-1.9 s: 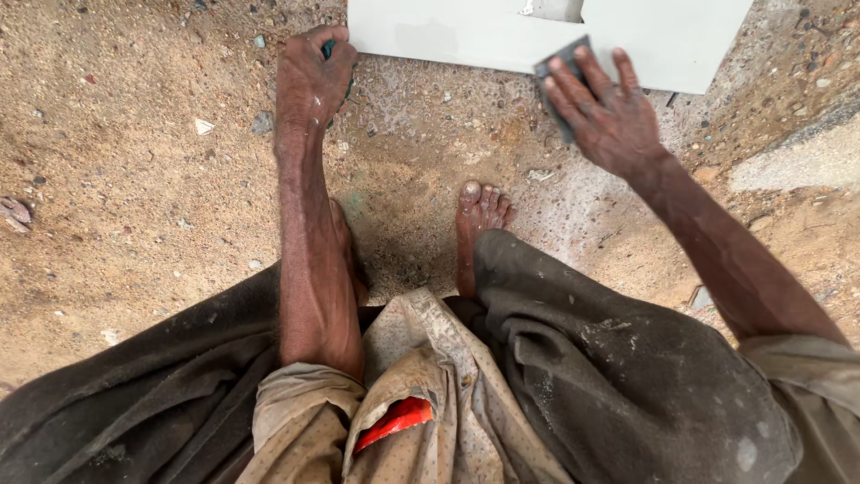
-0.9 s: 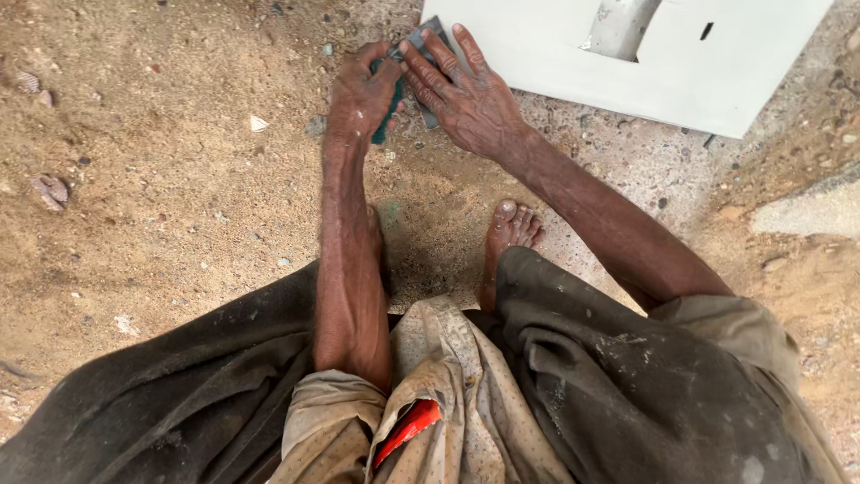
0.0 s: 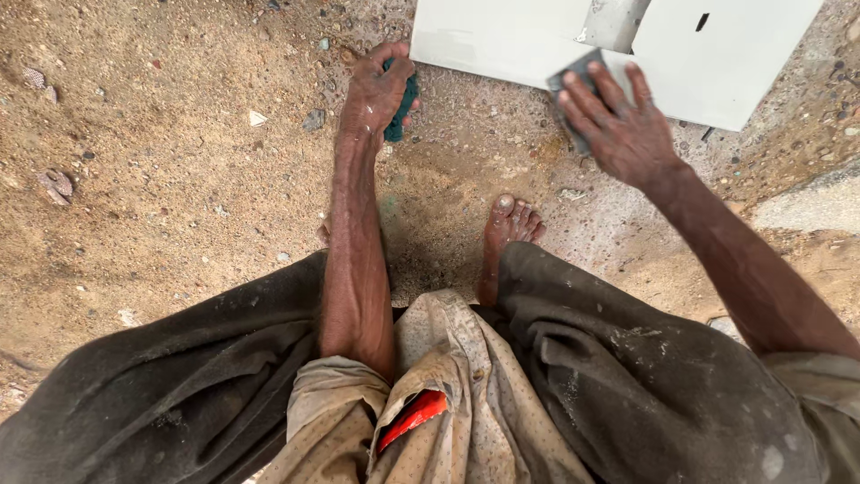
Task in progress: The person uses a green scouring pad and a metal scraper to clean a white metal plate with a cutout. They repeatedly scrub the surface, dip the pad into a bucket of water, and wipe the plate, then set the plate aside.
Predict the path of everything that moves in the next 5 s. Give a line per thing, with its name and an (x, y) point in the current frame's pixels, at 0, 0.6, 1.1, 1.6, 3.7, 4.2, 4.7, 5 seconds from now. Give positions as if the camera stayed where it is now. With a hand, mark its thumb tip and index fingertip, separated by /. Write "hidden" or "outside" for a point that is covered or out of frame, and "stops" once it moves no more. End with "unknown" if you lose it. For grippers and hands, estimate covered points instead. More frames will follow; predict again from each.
white metal plate with cutout: (611, 43) (611, 43) (611, 43) (611, 43) outside outside outside outside
dark sandpaper sheet (scraper): (575, 91) (540, 84) (754, 139) (511, 104) outside outside outside outside
green scouring pad: (402, 108) (403, 102) (399, 98) (469, 166) hidden (483, 16) outside (511, 24)
left hand: (407, 62)/(410, 53) (404, 61)/(409, 53) (414, 58)/(417, 37) (502, 92)/(505, 119) outside outside outside outside
right hand: (590, 149)/(556, 98) (565, 140)/(530, 92) (754, 151)/(749, 123) (553, 122)/(564, 83) outside (487, 36)/outside outside (507, 80)/(501, 24)

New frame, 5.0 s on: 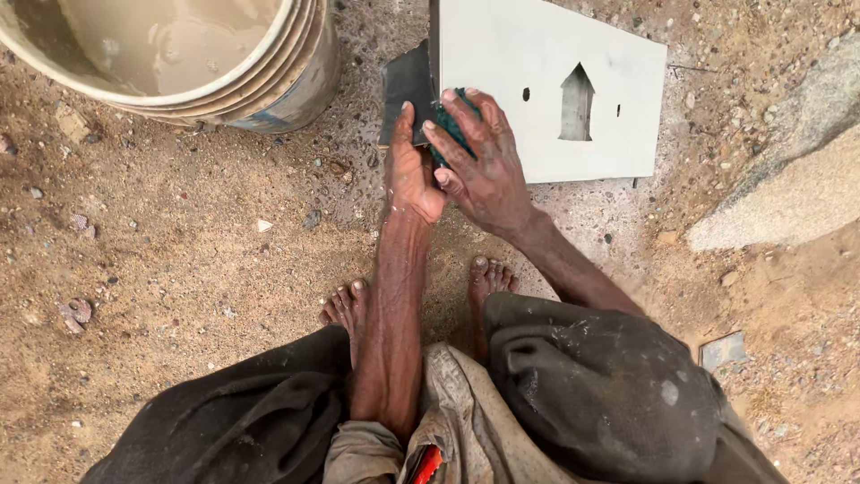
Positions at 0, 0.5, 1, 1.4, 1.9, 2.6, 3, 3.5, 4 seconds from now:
white metal plate with cutout: (554, 94) (561, 104) (559, 104) (550, 103) (548, 112) (537, 112) (530, 111) (520, 109) (490, 113)
dark sandpaper sheet (scraper): (406, 94) (386, 101) (382, 105) (376, 107) (367, 109) (348, 105) (344, 106) (337, 103) (298, 99)
green scouring pad: (450, 128) (432, 108) (476, 31) (562, 24) (462, 134) (524, 26) (612, 107) (630, 112) hidden
left hand: (405, 110)/(438, 108) (389, 114)/(407, 112) (384, 121)/(400, 118) (383, 128)/(392, 126) (373, 125)/(389, 122) (365, 125)/(359, 129) (361, 126)/(356, 129) (353, 122)/(336, 125) (325, 153)/(306, 134)
right hand: (456, 163)/(444, 129) (451, 131)/(446, 98) (466, 48)/(470, 13) (560, 25)/(572, 0) (461, 161)/(464, 124) (506, 49)/(521, 7) (604, 105)/(616, 81) (629, 100)/(640, 76) unknown

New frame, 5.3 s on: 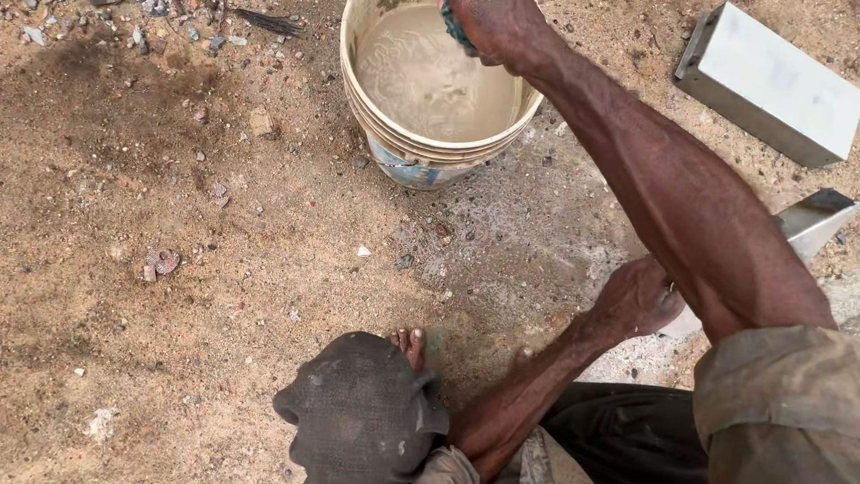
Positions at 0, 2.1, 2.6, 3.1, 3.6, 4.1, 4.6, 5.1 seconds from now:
white metal plate with cutout: (800, 235) (775, 347) (765, 344) (825, 297) (681, 265) (632, 257) (638, 264) (637, 264)
dark sandpaper sheet (scraper): hidden outside outside (729, 296) (595, 204) (545, 170) (551, 166) (541, 168)
green scouring pad: (457, 27) hidden hidden hidden (721, 341) (602, 277) (604, 237) (669, 221)
left hand: (684, 288)/(683, 277) outside outside (786, 324)/(796, 299) (590, 229)/(591, 224) (534, 205)/(529, 199) (543, 200)/(538, 194) (545, 208)/(522, 202)

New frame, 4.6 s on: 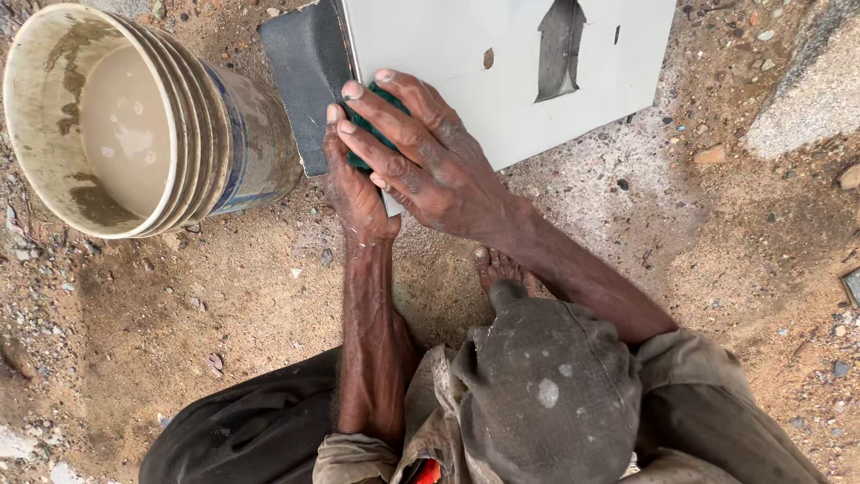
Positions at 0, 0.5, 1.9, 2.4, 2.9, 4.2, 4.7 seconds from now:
white metal plate with cutout: (511, 70) (521, 64) (475, 75) (469, 77) (492, 71) (602, 81) (625, 65)
dark sandpaper sheet (scraper): (309, 83) (314, 88) (290, 108) (282, 96) (295, 83) (449, 76) (500, 86)
green scouring pad: (372, 128) (412, 41) hidden (660, 43) (609, 99) (646, 118) (648, 123)
left hand: (323, 130)/(347, 108) (340, 131)/(356, 121) (315, 163)/(322, 140) (317, 155)/(315, 130) (327, 138)/(338, 120) (457, 146)/(454, 116) (494, 172)/(502, 150)
right hand: (395, 158)/(384, 138) (437, 78)/(435, 30) unknown

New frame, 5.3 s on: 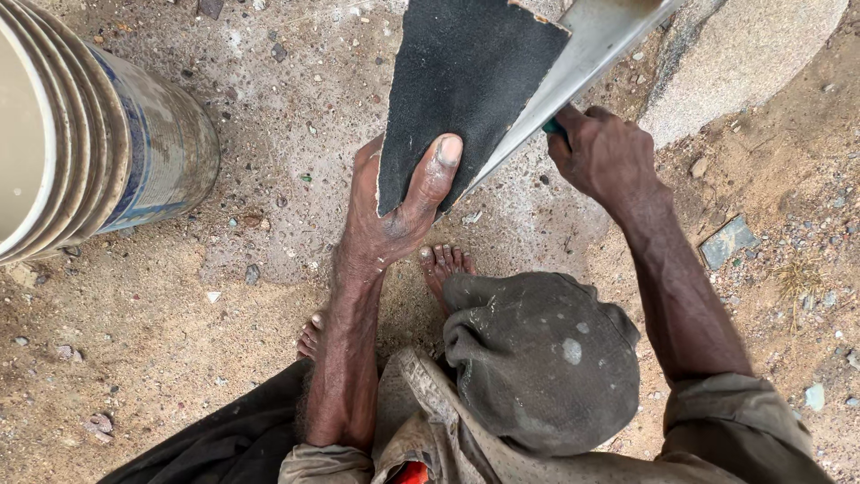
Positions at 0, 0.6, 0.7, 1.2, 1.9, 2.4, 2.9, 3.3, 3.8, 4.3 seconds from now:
white metal plate with cutout: (571, 65) (553, 81) (566, 85) (531, 83) (525, 81) (521, 80) (518, 81) (509, 83) (534, 69) (493, 70)
dark sandpaper sheet (scraper): (460, 91) (416, 88) (433, 91) (396, 85) (374, 85) (362, 93) (383, 88) (366, 89) (346, 80) (266, 61)
green scouring pad: (554, 126) (547, 130) (545, 127) (575, 122) (537, 132) (569, 121) (539, 127) (574, 156) (697, 172) (476, 186)
left hand: (448, 158)/(449, 159) (420, 141)/(423, 151) (425, 145)/(429, 160) (399, 144)/(400, 138) (389, 147)/(381, 126) (380, 149)/(375, 126) (395, 146)/(391, 130) (382, 144)/(374, 124) (369, 140)/(360, 118) (318, 126)/(277, 75)
right hand: (559, 139)/(566, 130) (545, 139)/(544, 130) (552, 138)/(563, 129) (575, 118)/(577, 111) (527, 139)/(530, 134) (573, 118)/(573, 113) (529, 137)/(536, 127) (609, 147)/(591, 147) (764, 168)/(730, 147) (511, 152)/(474, 152)

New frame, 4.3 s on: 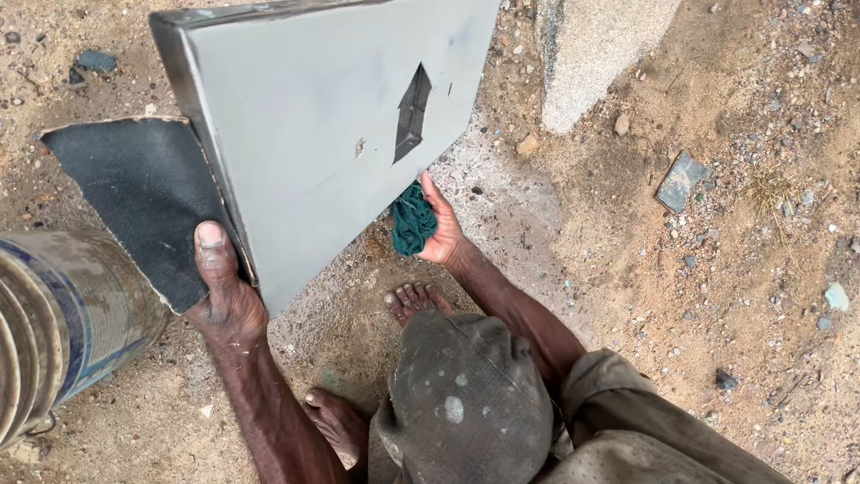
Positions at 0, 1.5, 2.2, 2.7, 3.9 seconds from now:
white metal plate with cutout: (349, 134) (745, 57) (663, 73) (560, 95) hidden
dark sandpaper sheet (scraper): (145, 202) (225, 203) (227, 289) (239, 311) outside
green scouring pad: (413, 219) (730, 89) (604, 164) (356, 153) outside
left hand: (213, 240)/(168, 205) (215, 217)/(200, 235) (215, 302)/(206, 295) (217, 342)/(232, 325) outside
right hand: (433, 178)/(400, 189) (801, 62)/(770, 66) (624, 116)/(597, 129) (352, 92)/(327, 126) (182, 286)/(191, 265)

